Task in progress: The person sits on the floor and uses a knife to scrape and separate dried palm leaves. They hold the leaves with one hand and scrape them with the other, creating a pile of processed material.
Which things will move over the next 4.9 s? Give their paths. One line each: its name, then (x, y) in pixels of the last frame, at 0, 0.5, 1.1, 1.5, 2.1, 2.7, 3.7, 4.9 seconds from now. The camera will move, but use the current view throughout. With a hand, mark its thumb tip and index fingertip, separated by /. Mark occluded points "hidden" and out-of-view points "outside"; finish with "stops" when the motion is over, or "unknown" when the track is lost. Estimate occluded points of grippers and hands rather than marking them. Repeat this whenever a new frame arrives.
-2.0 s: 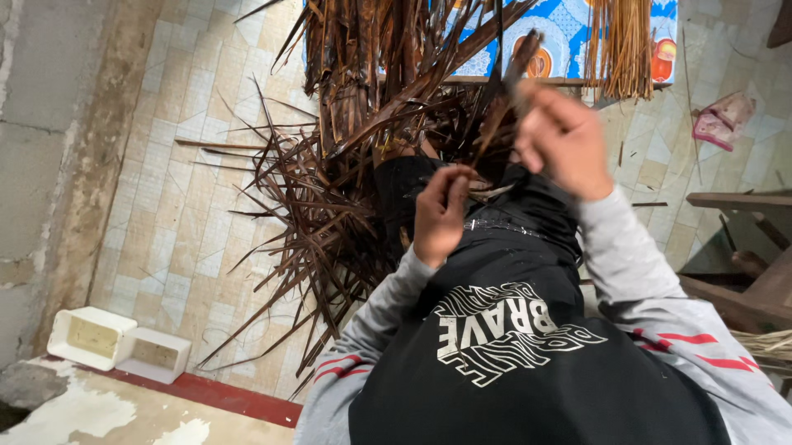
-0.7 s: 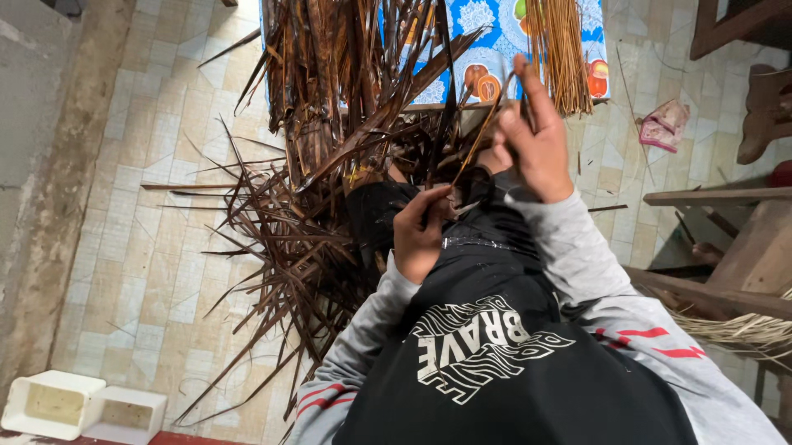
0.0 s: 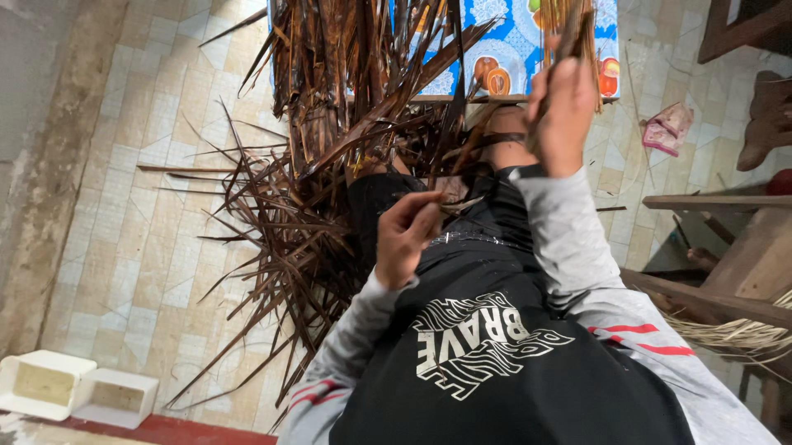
small knife with pale handle: (563, 52) (446, 154) (501, 92) (431, 170) (440, 137) (494, 73) (419, 171) (458, 139)
thin palm leaf midrib: (476, 130) (469, 96) (474, 140) (457, 128) (448, 119) (460, 126) (444, 130) (400, 110)
left hand: (435, 210)/(445, 199) (433, 186)/(437, 167) (438, 208)/(443, 193) (417, 171)/(425, 172) (424, 176)/(430, 169) (427, 195)/(430, 186) (412, 187)/(414, 177) (377, 152)/(380, 135)
right hand: (570, 59)/(546, 44) (461, 166)/(448, 133) (504, 71)/(486, 47) (439, 190)/(436, 131) (445, 154)/(447, 103) (495, 85)/(493, 43) (423, 180)/(410, 150) (464, 152)/(462, 102)

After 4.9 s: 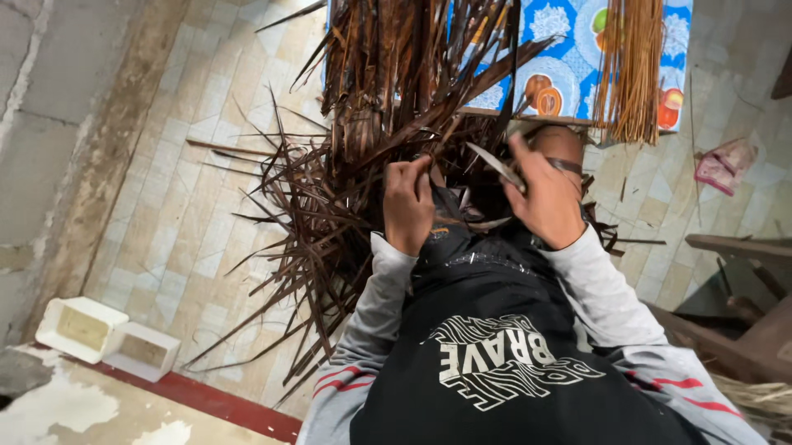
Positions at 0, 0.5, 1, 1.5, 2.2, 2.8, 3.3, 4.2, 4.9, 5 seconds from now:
small knife with pale handle: (501, 169) (499, 153) (638, 108) (569, 111) (526, 144) (493, 197) (473, 200) (500, 173) (500, 164) (496, 156)
thin palm leaf midrib: (448, 133) (474, 154) (642, 38) hidden hidden hidden hidden hidden hidden hidden
dried brown palm leaf with midrib: hidden hidden hidden outside (468, 22) (520, 99) (487, 119) (497, 126) (511, 109) (513, 106)
left hand: (418, 172)/(425, 156) (446, 146)/(453, 146) (404, 99)/(387, 66) (387, 80)/(383, 74) (462, 156)/(468, 149) (491, 198)/(487, 184) (470, 202)/(477, 215) (484, 206)/(492, 216) (484, 208)/(490, 215) (478, 201)/(485, 206)
right hand: (506, 182)/(511, 134) (508, 166)/(504, 152) (630, 104)/(638, 115) (565, 115)/(575, 107) (541, 154)/(527, 144) (505, 210)/(496, 182) (485, 211)/(473, 193) (505, 178)/(492, 158) (500, 172)/(502, 145) (499, 171)/(500, 145)

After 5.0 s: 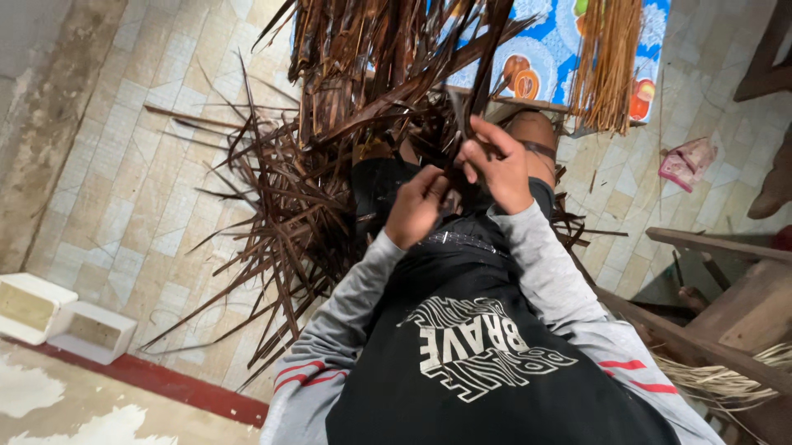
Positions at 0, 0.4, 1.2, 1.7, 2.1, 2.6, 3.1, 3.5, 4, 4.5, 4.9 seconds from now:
small knife with pale handle: (465, 129) (473, 131) (495, 103) (482, 105) (441, 126) (445, 134) (480, 133) (461, 136) (507, 121) (513, 129) (458, 188)
dried brown palm leaf with midrib: (485, 74) (488, 62) (505, 85) (487, 89) (472, 96) (450, 114) (419, 107) (466, 113) (499, 107) (508, 115) (477, 108)
left hand: (445, 175)/(452, 180) (450, 185)/(457, 188) (442, 189)/(448, 184) (428, 177)/(434, 163) (425, 159)/(433, 142) (424, 159)/(429, 145) (385, 142)/(384, 134) (428, 162)/(430, 154) (415, 187)/(417, 181) (439, 196)/(439, 191) (442, 177)/(452, 192)
right hand: (468, 145)/(470, 116) (475, 152)/(474, 117) (498, 125)/(503, 87) (484, 123)/(488, 88) (457, 154)/(452, 120) (452, 147)/(443, 122) (482, 151)/(496, 117) (468, 147)/(464, 112) (506, 126)/(506, 88) (514, 125)/(514, 90) (460, 191)/(448, 157)

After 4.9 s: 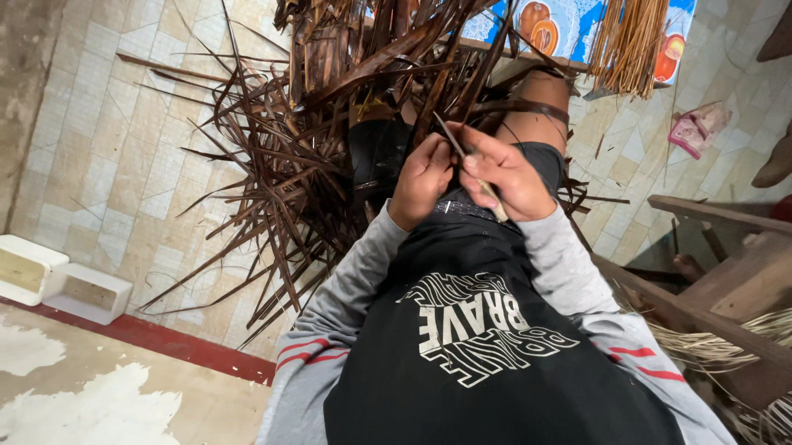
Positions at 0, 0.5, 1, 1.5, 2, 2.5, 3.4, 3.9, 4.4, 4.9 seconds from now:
small knife with pale handle: (464, 158) (510, 91) (525, 88) (491, 104) (514, 95) (523, 84) (532, 82) (539, 95) (491, 104) (483, 106)
dried brown palm leaf with midrib: (489, 68) (497, 91) (507, 92) (489, 104) (514, 76) (520, 74) (537, 75) (536, 78) (514, 72) (519, 72)
left hand: (446, 146)/(456, 162) (456, 159)/(446, 179) (451, 168)/(457, 188) (452, 154)/(455, 174) (455, 158)/(454, 151) (455, 165)/(462, 159) (460, 152)/(470, 145) (470, 151)/(474, 153) (457, 151)/(462, 146) (453, 147)/(458, 143)
right hand: (466, 162)/(454, 124) (507, 102)/(493, 80) (527, 91)/(512, 72) (495, 113)/(478, 97) (513, 99)/(494, 77) (525, 83)/(504, 68) (526, 97)/(518, 72) (540, 92)/(523, 68) (490, 121)/(479, 91) (489, 133)/(477, 100)

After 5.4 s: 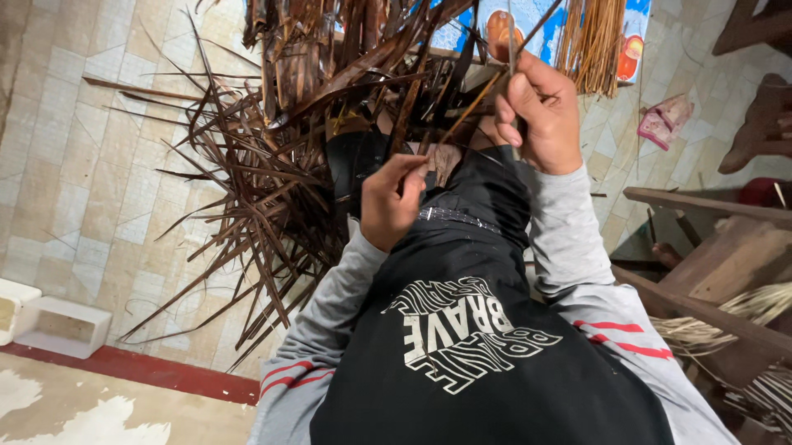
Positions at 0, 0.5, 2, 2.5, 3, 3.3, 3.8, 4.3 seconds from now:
small knife with pale handle: (512, 72) (496, 103) (471, 117) (466, 112) (432, 126) (463, 88) (415, 128) (428, 124)
dried brown palm leaf with midrib: (501, 74) (503, 53) (509, 53) (505, 61) (479, 72) (478, 109) (448, 111) (453, 113)
left hand: (422, 170)/(427, 163) (412, 175)/(416, 172) (417, 175)/(429, 173) (411, 175)/(430, 166) (414, 149)/(426, 135) (402, 175)/(413, 162) (392, 154)/(396, 141) (402, 151)/(409, 139)
right hand: (512, 81)/(494, 47) (501, 102)/(491, 67) (475, 126)/(467, 91) (470, 125)/(471, 94) (437, 145)/(434, 115) (465, 107)/(458, 78) (433, 146)/(420, 118) (440, 140)/(431, 120)

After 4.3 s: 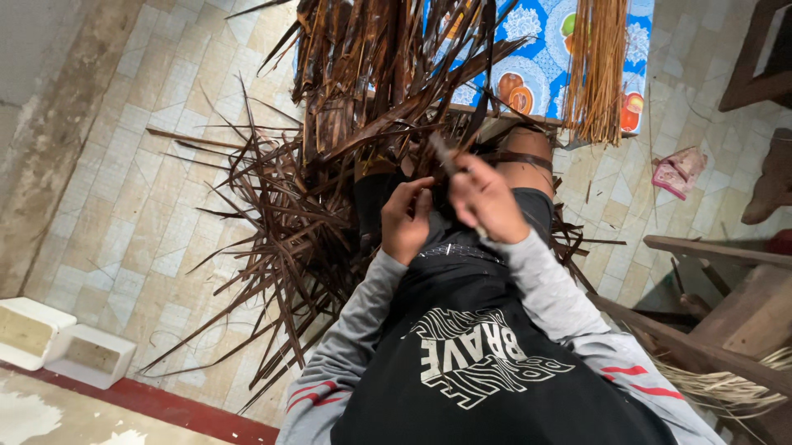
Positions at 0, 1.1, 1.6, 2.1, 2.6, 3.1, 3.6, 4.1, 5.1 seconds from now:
small knife with pale handle: (448, 163) (436, 131) (446, 105) (559, 113) (444, 172) (446, 167) (452, 155) (425, 193) (470, 164)
dried brown palm leaf with midrib: (470, 155) (434, 154) (428, 148) (506, 130) (474, 170) (462, 157) (475, 155) (444, 166) (487, 148)
left hand: (424, 187)/(431, 177) (402, 211)/(404, 206) (395, 216)/(398, 214) (424, 196)/(428, 195) (430, 171)/(434, 162) (438, 175)/(444, 171) (441, 184)/(444, 179) (385, 158)/(392, 156) (453, 165)/(448, 139)
right hand: (459, 177)/(451, 160) (438, 144)/(438, 159) (446, 117)/(443, 97) (580, 86)/(567, 61) (449, 187)/(442, 154) (450, 197)/(439, 152) (465, 171)/(454, 158) (441, 210)/(426, 191) (472, 162)/(462, 145)

